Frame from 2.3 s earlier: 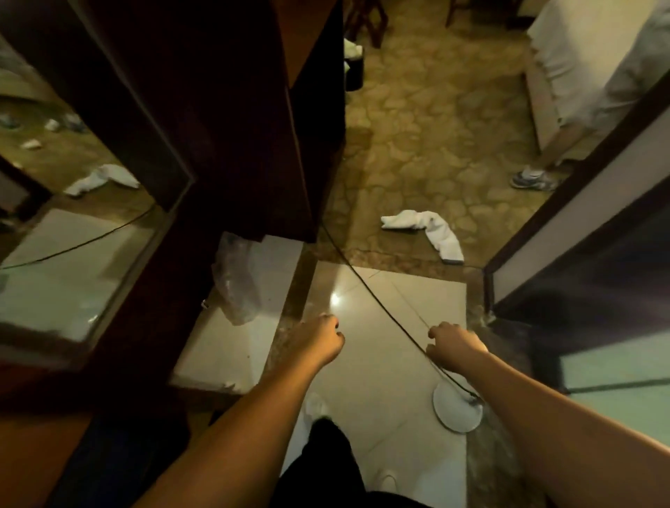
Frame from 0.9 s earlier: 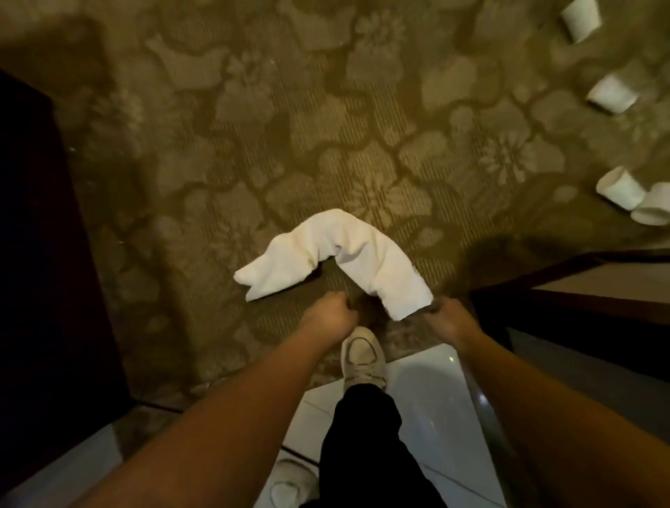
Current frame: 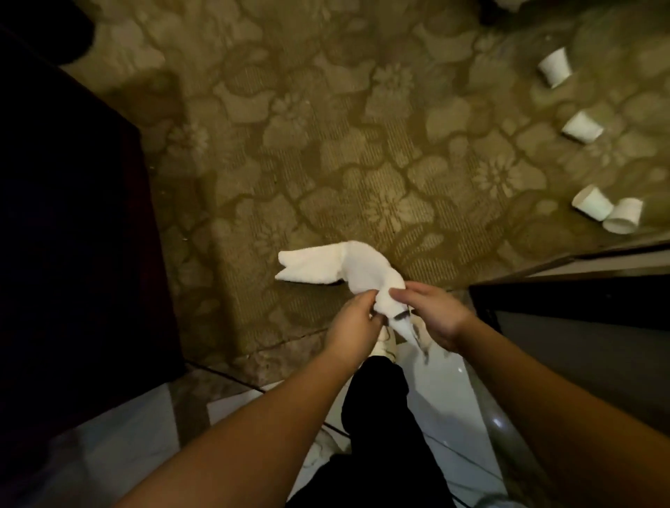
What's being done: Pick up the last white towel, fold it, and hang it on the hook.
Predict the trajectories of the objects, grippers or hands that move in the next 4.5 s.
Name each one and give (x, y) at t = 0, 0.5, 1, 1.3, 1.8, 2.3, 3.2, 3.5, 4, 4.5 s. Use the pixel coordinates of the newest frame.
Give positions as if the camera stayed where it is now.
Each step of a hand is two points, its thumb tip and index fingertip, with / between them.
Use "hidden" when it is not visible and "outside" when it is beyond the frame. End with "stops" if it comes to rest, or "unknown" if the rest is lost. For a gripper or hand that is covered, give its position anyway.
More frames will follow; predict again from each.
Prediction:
white hand towel with purple flower: (361, 268) outside hidden hidden hidden hidden hidden hidden hidden hidden

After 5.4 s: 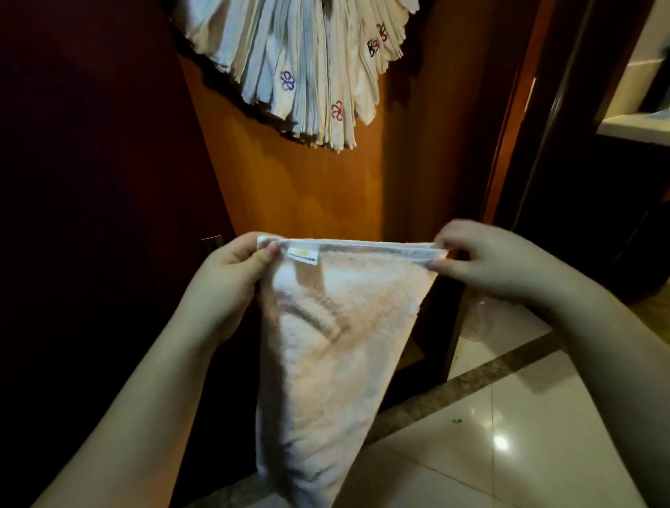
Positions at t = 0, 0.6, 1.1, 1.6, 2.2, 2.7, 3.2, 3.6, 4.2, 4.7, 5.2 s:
white hand towel with purple flower: (333, 351) (372, 322) (382, 351) (361, 366) (365, 354) (358, 343) (375, 318) (374, 319) (334, 287) (355, 281) (371, 270)
left hand: (277, 244)/(294, 246) (286, 237)/(303, 238) (289, 238)/(308, 239) (282, 254)/(302, 256) (356, 283)/(371, 267) (308, 257)/(385, 280) (353, 232)/(352, 207) (357, 178)/(363, 180) (317, 129)/(323, 131) (304, 103)/(307, 109) (306, 104)/(310, 107)
right hand: (423, 264)/(425, 262) (449, 222)/(448, 219) (444, 272)/(402, 259) (402, 257)/(390, 265) (369, 272)/(343, 273) (369, 265)/(351, 269) (371, 191)/(351, 196) (424, 229)/(376, 245) (351, 292)/(361, 290) (392, 258)/(394, 267) (392, 273)/(386, 255)

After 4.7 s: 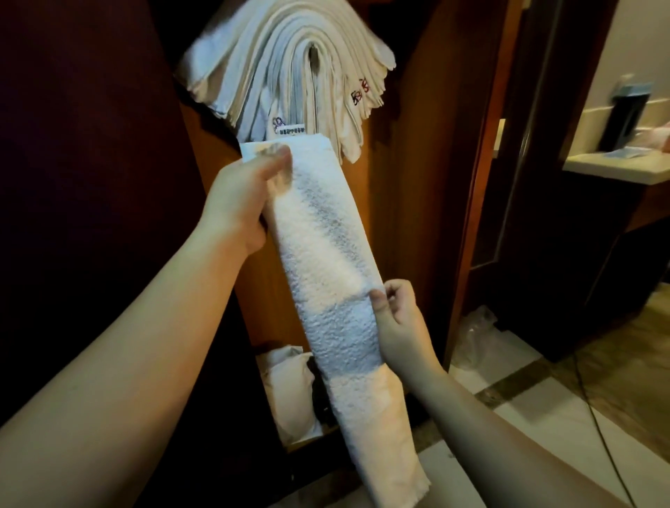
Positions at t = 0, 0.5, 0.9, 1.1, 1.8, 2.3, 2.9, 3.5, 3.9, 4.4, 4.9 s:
white hand towel with purple flower: (340, 309) (354, 298) (369, 334) (376, 356) (410, 290) (412, 140) (435, 135) (403, 143) (362, 104) (331, 49) outside
left hand: (292, 153)/(296, 157) (294, 153)/(298, 155) (306, 185)/(305, 182) (298, 217)/(304, 212) (307, 239)/(330, 254) unknown
right hand: (373, 287)/(376, 295) (372, 301)/(369, 285) (393, 355)/(361, 342) (404, 362)/(368, 360) (418, 256)/(399, 256) (399, 127)/(397, 144) (459, 96)/(449, 122) (486, 123)/(471, 143) (460, 81)/(443, 118) (411, 49)/(407, 63) outside

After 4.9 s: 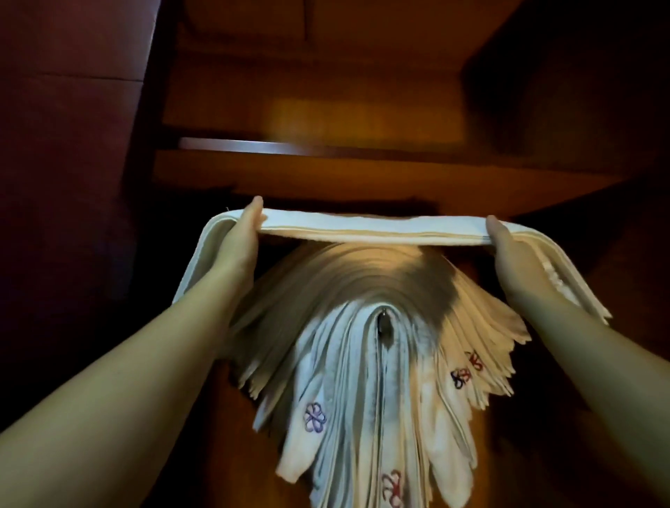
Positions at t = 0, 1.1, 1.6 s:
left hand: (266, 194)/(275, 218) (254, 270)/(259, 280) (238, 288)/(246, 328)
right hand: (488, 213)/(468, 239) (473, 264)/(461, 277) (479, 279)/(473, 300)

